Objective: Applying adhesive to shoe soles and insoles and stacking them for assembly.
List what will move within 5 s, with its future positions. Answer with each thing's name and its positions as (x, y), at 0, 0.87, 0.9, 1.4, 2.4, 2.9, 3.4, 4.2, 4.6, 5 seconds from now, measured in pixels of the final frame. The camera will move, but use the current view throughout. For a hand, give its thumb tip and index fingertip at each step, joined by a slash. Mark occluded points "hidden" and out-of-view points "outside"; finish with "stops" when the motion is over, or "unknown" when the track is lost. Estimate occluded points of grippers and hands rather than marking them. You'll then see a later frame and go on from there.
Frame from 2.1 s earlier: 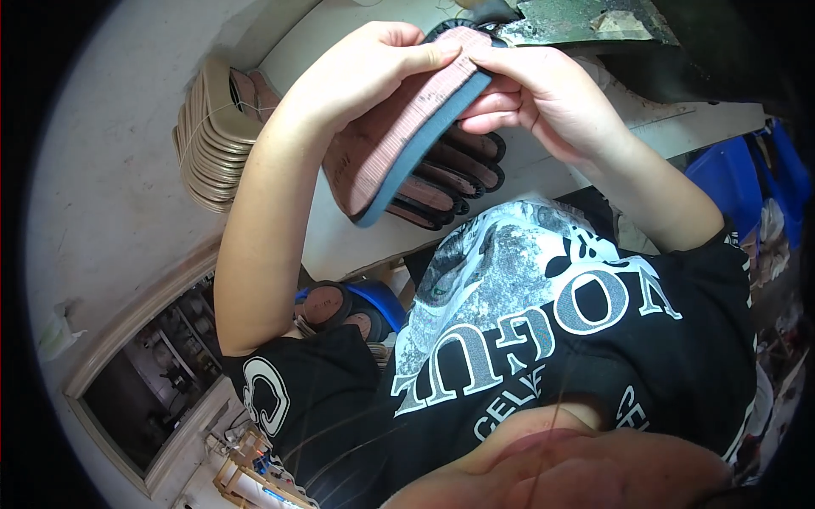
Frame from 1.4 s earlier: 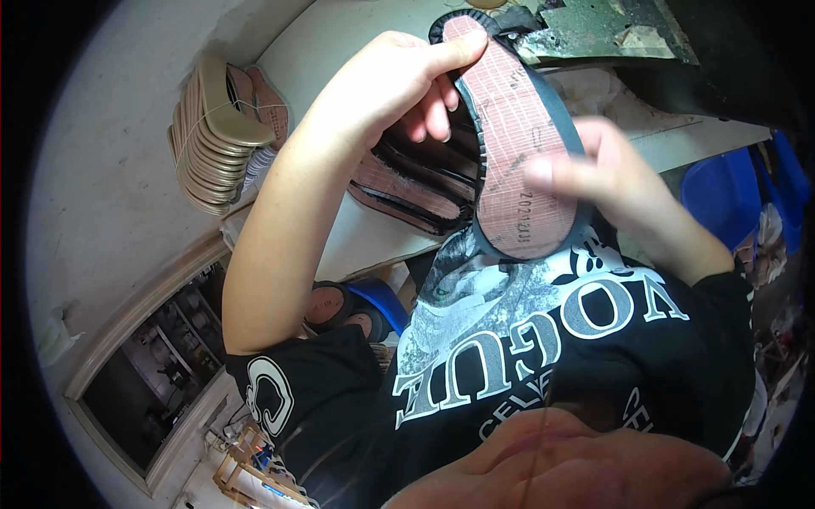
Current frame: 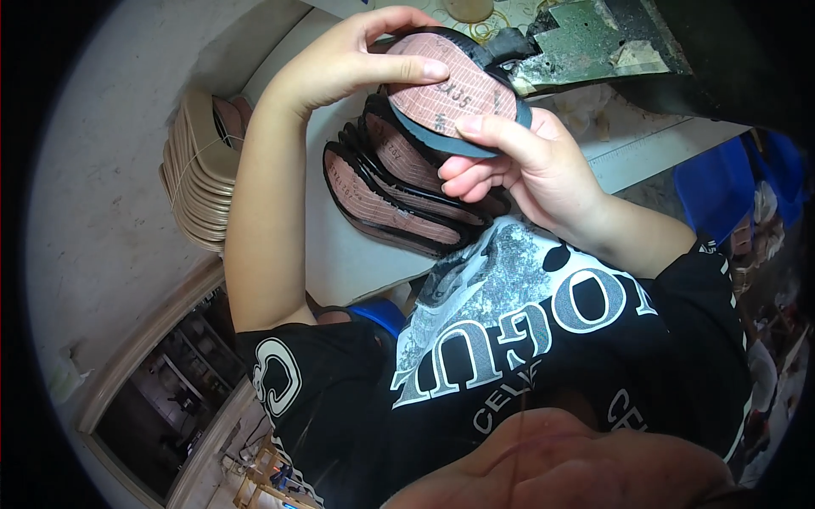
pink insole with black edging: (456, 102) (447, 148) (448, 150) (466, 123) (319, 155) (397, 164) (398, 147) (382, 168) (370, 183) hidden
stack of black and pink insoles: (405, 185) (405, 185) (405, 185) (405, 185) (405, 185) (405, 185) (386, 185) (370, 217) (371, 211) (361, 232)
left hand: (440, 54)/(436, 27) (451, 95)/(433, 120) (452, 94)/(433, 122) (445, 107)/(421, 144) (311, 177)/(321, 146) (399, 191)/(361, 192) (398, 171)/(375, 162) (365, 195)/(368, 177) (370, 191)/(336, 191) (359, 212)/(303, 224)
right hand: (474, 122)/(447, 142) (464, 125)/(455, 143) (467, 134)/(457, 146) (506, 155)/(493, 164) (402, 165)/(431, 208) (458, 187)/(453, 151) (432, 178)/(432, 101) (411, 211)/(400, 150) (412, 211)/(375, 144) (404, 204)/(371, 125)

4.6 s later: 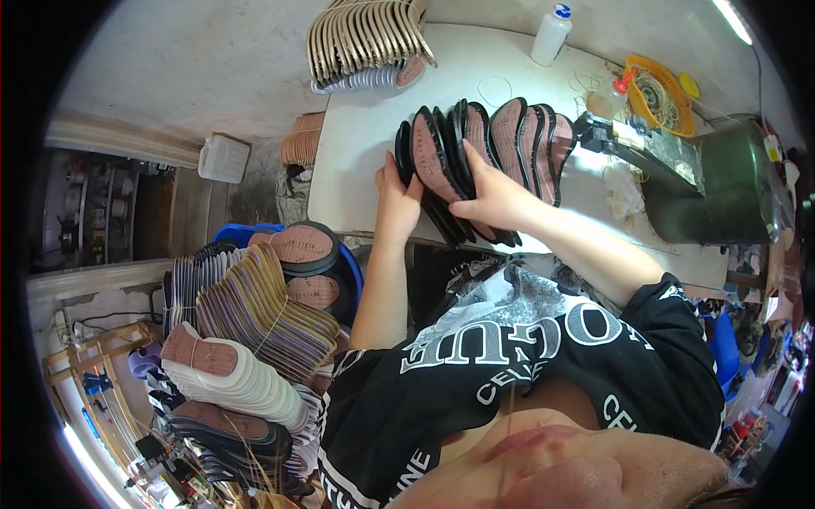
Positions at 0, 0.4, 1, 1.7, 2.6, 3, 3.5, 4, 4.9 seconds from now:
stack of black and pink insoles: (474, 165) (469, 167) (468, 164) (469, 161) (451, 172) (454, 162) (470, 159) (462, 167) (488, 166)
left hand: (423, 176)/(389, 156) (402, 182)/(353, 149) (430, 176)/(409, 142) (433, 172)/(424, 153) (439, 174)/(408, 146) (434, 173)/(404, 142) (436, 159)/(412, 127) (415, 147)/(410, 147) (456, 154)/(394, 116)
right hand: (460, 208)/(471, 143) (461, 198)/(488, 127) (463, 184)/(468, 143) (494, 170)/(483, 153) (448, 162)/(456, 140) (455, 182)/(480, 122) (469, 182)/(496, 117) (452, 192)/(455, 133) (521, 196)/(528, 183)

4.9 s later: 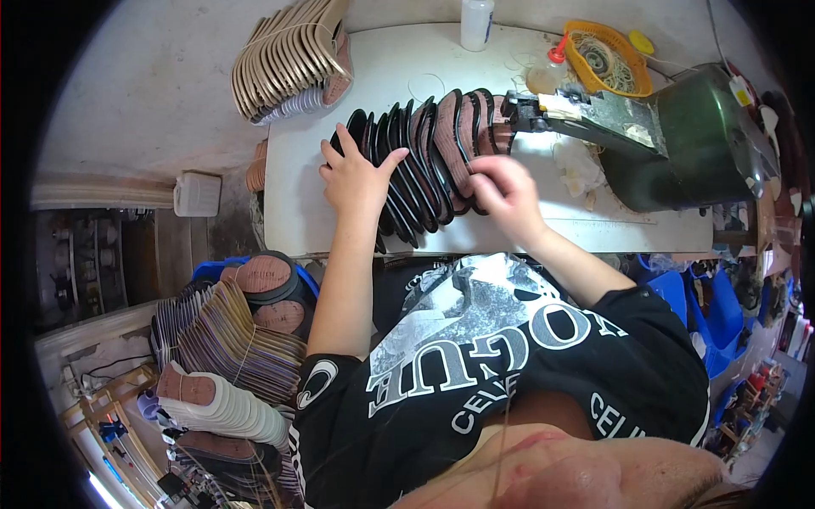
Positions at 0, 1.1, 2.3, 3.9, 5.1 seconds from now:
stack of black and pink insoles: (420, 163) (397, 163) (378, 160) (409, 202) (408, 221)
left hand: (404, 154)/(338, 129) (361, 170)/(306, 164) (365, 187)/(314, 174) (429, 278)/(422, 280) (288, 216)/(319, 172)
right hand: (475, 186)/(480, 171) (442, 168)/(470, 131) (402, 155)/(410, 134) (375, 174)/(405, 161) (448, 146)/(428, 139)

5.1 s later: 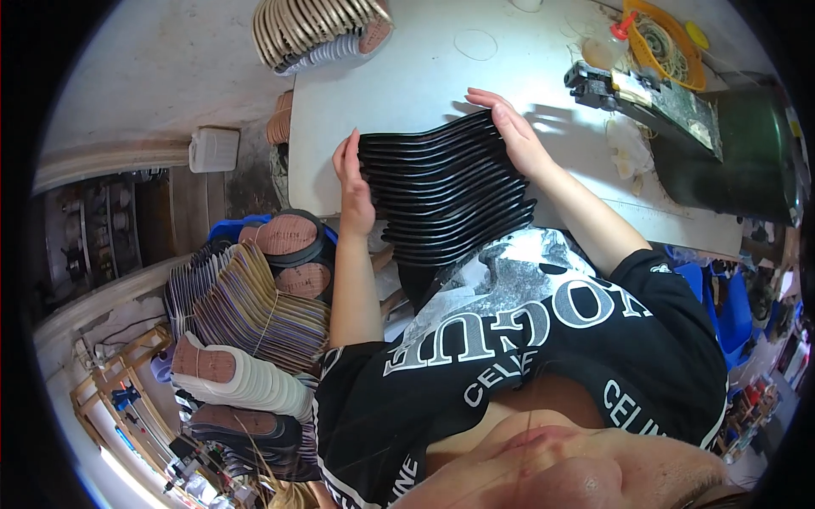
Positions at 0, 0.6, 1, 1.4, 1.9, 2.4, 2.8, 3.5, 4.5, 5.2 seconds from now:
thin rubber band: (475, 45) (475, 45) (475, 45) (475, 45) (475, 45) (475, 45) (475, 45) (475, 45) (475, 45) (489, 84)
left hand: (314, 177)/(348, 128) (338, 171)/(367, 122) (317, 165)/(338, 115) (325, 162)/(357, 116) (298, 160)/(338, 113) (323, 152)/(357, 104) (336, 166)/(371, 123) (336, 149)/(352, 123) (459, 143)/(418, 143) (448, 135)/(426, 146)
right hand: (495, 110)/(470, 99) (510, 116)/(477, 95) (512, 96)/(478, 78) (497, 83)/(461, 83) (524, 80)/(474, 73) (518, 83)/(477, 66) (505, 94)/(469, 81) (480, 108)/(462, 94) (440, 109)/(439, 105) (479, 62)/(471, 60)

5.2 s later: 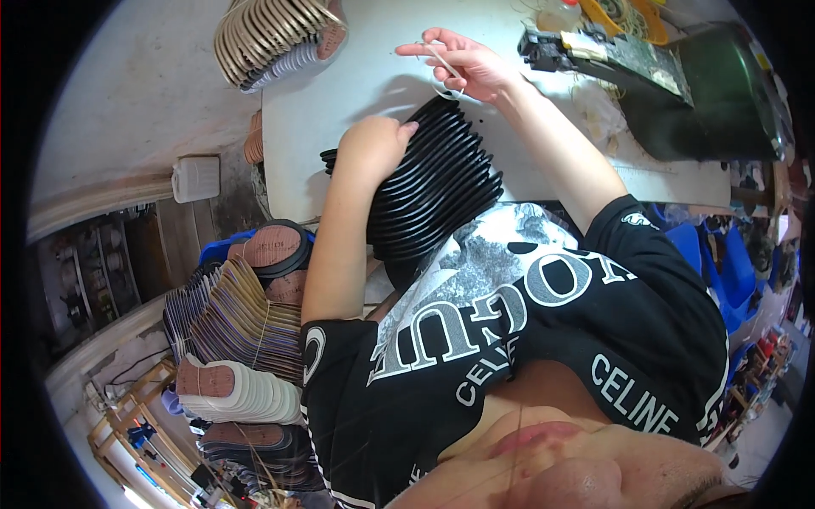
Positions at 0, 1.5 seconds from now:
stack of black and pink insoles: (427, 185) (396, 194)
thin rubber band: (444, 69) (409, 193)
left hand: (414, 126)/(395, 140) (349, 161)/(359, 182)
right hand: (432, 49)/(424, 49) (459, 216)/(443, 166)

